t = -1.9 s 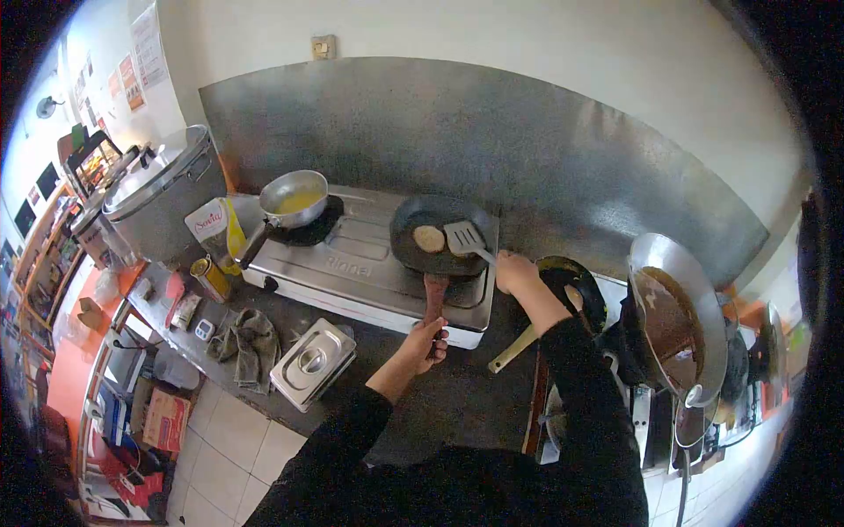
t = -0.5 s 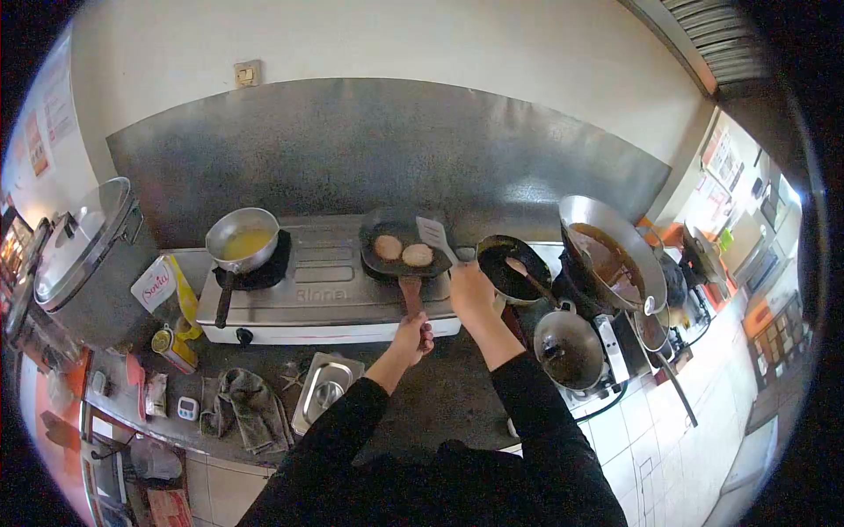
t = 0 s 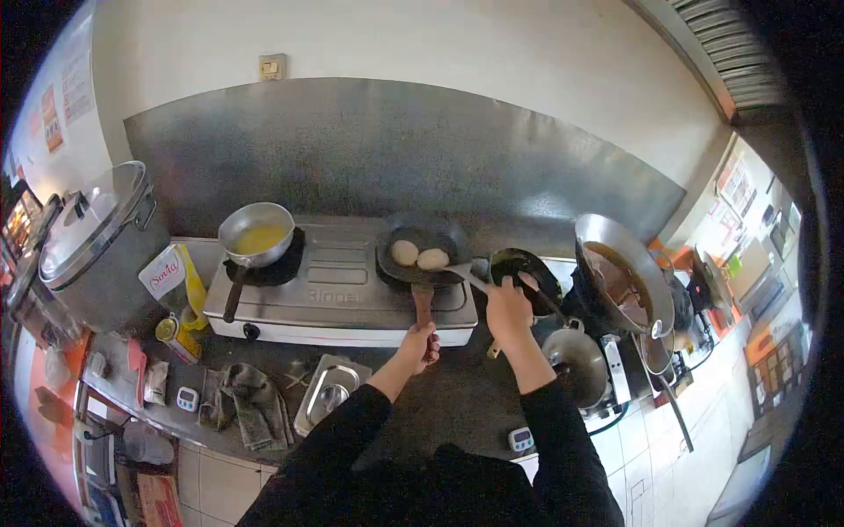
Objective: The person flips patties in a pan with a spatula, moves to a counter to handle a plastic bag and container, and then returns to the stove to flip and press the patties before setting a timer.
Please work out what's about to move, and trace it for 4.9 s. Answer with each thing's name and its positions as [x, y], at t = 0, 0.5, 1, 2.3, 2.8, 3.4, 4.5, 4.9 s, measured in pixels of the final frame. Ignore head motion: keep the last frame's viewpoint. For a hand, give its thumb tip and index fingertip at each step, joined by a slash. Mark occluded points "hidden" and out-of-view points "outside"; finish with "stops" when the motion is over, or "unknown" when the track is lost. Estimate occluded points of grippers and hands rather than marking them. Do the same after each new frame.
grey slotted spatula: [472, 278] [481, 261] [453, 261] [439, 264] [477, 256] [446, 242] [442, 244] [475, 262]
round patty: [405, 252] [405, 252] [405, 252] [413, 250] [422, 238] [418, 238] [398, 259] [398, 259]
right hand: [496, 298]/[494, 294] [498, 282]/[500, 278] [472, 281]/[471, 283] [459, 285]/[459, 284] [492, 278]/[494, 278] [457, 257]/[459, 251] [465, 256]/[464, 250] [491, 277]/[495, 280]

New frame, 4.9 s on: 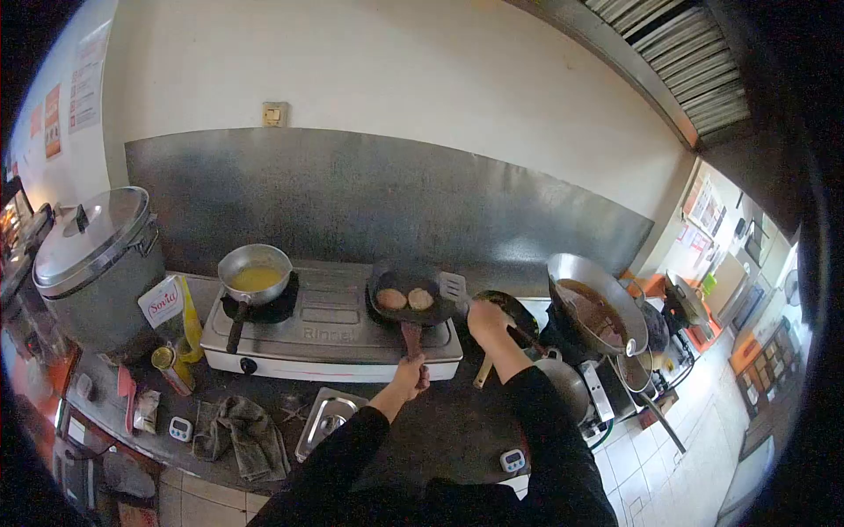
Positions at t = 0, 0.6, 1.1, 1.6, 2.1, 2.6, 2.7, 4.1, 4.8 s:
black square grill pan with wooden handle: [410, 294] [410, 296] [411, 296] [415, 295] [425, 296] [427, 298] stops
grey slotted spatula: [460, 299] [407, 306] [436, 308] [468, 308] [460, 282] [451, 284] [465, 289] [490, 308] [471, 290]
round patty: [390, 299] [391, 295] [410, 283] [410, 283] [423, 283] [432, 292] [448, 301] stops
round patty: [419, 299] [419, 299] [418, 306] [420, 304] [393, 302] stops
left hand: [422, 355]/[421, 362] [421, 358]/[420, 364] [420, 359]/[420, 366] [420, 358]/[419, 366] [425, 358]/[423, 365] [426, 361]/[426, 367] [427, 361]/[427, 368] [431, 361]/[436, 375] [433, 358]/[436, 365]
right hand: [476, 311]/[478, 314] [433, 326]/[433, 321] [462, 328]/[460, 321] [488, 319]/[489, 316] [480, 294]/[478, 289] [467, 293]/[467, 292] [483, 296]/[482, 295] [511, 345]/[510, 337] [481, 307]/[479, 304]

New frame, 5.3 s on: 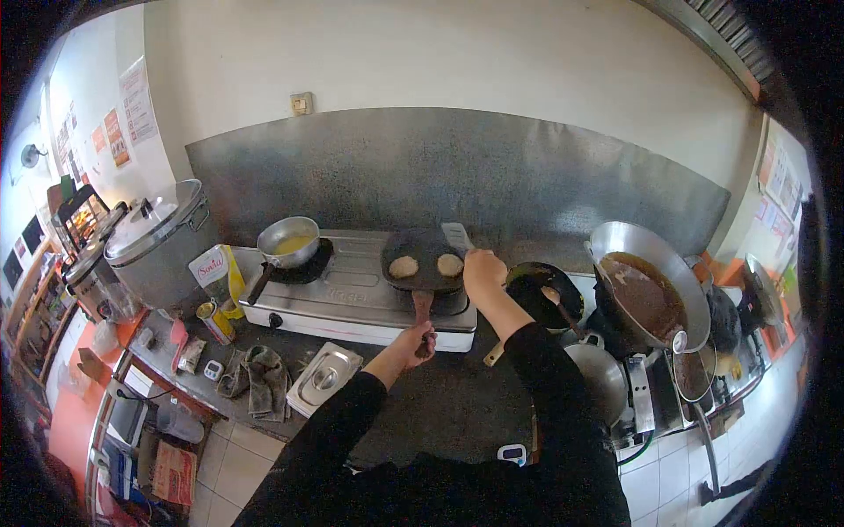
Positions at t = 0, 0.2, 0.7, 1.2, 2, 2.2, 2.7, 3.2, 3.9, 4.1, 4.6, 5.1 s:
grey slotted spatula: [464, 245] [463, 256] [422, 269] [435, 262] [471, 264] [468, 262] [468, 260] [424, 251] [461, 261] [458, 272] stops
round patty: [450, 265] [450, 265] [450, 265] [450, 265] [436, 273] [420, 278] [433, 265] stops
right hand: [478, 262]/[481, 261] [472, 273]/[473, 272] [444, 276]/[441, 269] [463, 273]/[464, 270] [487, 270]/[488, 272] [488, 269]/[489, 267] [491, 268]/[491, 267] [440, 262]/[442, 256] [486, 273]/[489, 272] [479, 286]/[481, 282] [476, 303]/[480, 292] [473, 307]/[477, 295]

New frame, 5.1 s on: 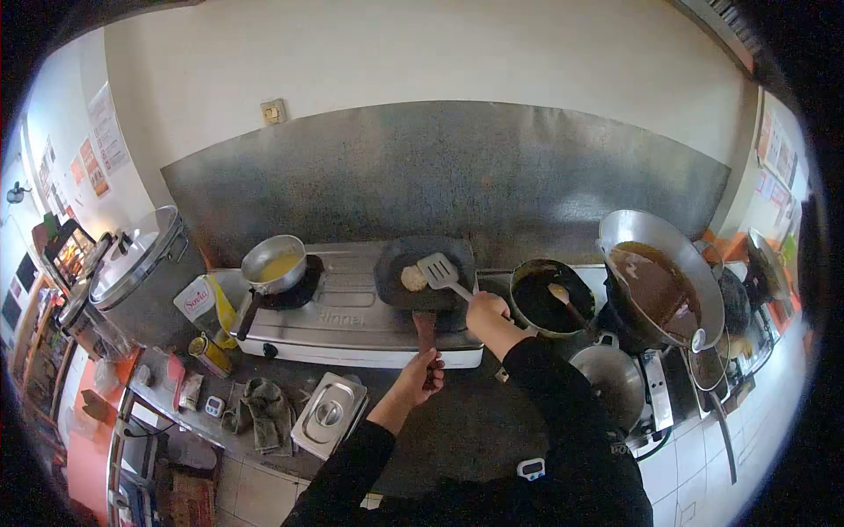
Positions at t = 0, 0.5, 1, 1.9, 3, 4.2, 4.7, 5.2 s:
grey slotted spatula: [455, 286] [455, 285] [454, 286] [460, 284] [458, 286] [426, 283] stops
right hand: [481, 323]/[484, 309] [480, 321]/[485, 307] [481, 322]/[485, 310] [483, 307]/[486, 299] [490, 315]/[490, 304] [463, 298]/[464, 297] [469, 304]/[470, 299] [469, 308]/[470, 302]

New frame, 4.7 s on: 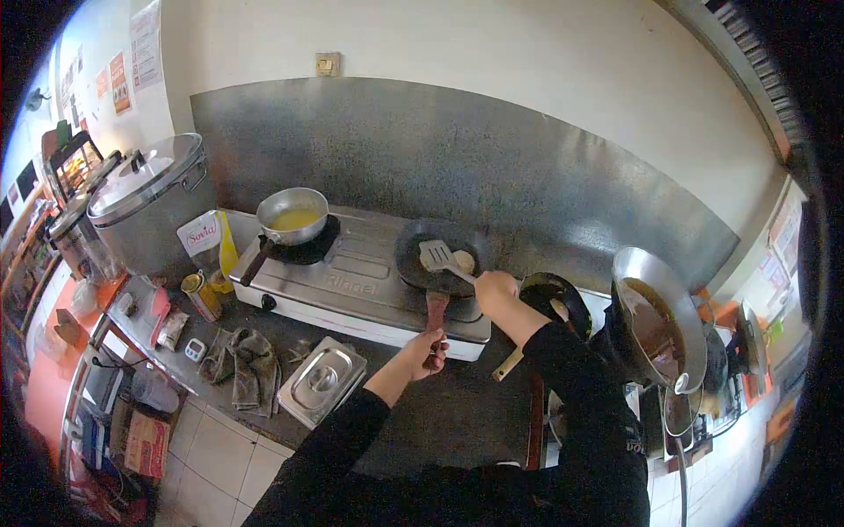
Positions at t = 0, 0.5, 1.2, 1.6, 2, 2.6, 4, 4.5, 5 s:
black square grill pan with wooden handle: [442, 258] [442, 258] [454, 261] [457, 262] [464, 264] [468, 267] [456, 259] [446, 259] [444, 257]
grey slotted spatula: [452, 266] [452, 267] [478, 288] [481, 306] [475, 321] [478, 330] [484, 274] [480, 273] [463, 257]
right hand: [490, 298]/[491, 293] [489, 301]/[490, 296] [486, 340]/[476, 350] [491, 347]/[473, 359] [479, 376]/[465, 384] [472, 381]/[460, 384] [505, 294]/[507, 295] [515, 297]/[516, 295] [494, 283]/[494, 278]

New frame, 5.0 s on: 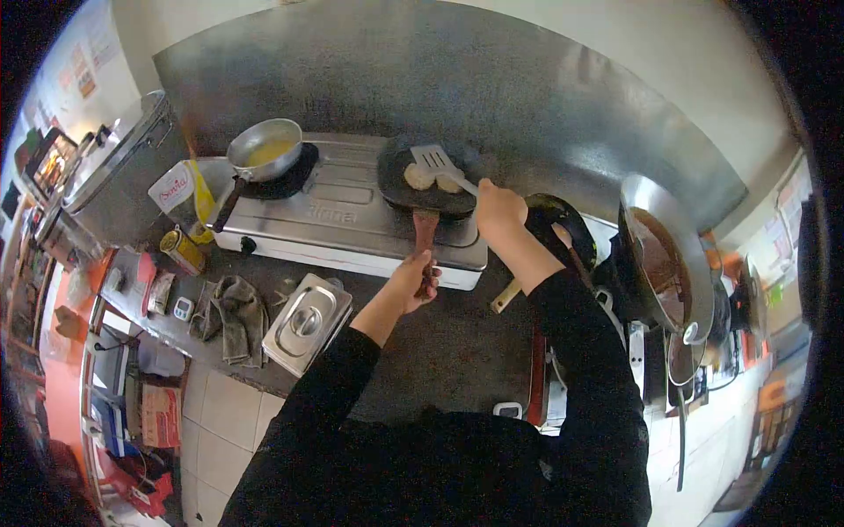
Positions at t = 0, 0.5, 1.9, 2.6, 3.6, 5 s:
black square grill pan with wooden handle: [430, 175] [422, 175] [427, 180] [455, 188] [435, 175] [422, 175]
grey slotted spatula: [451, 174] [436, 182] [467, 189] [495, 207] [470, 188] [428, 177]
right hand: [488, 204]/[488, 198] [479, 217]/[476, 207] [504, 218]/[504, 213] [514, 242]/[523, 251] [505, 216]/[506, 215] [462, 194]/[463, 189]

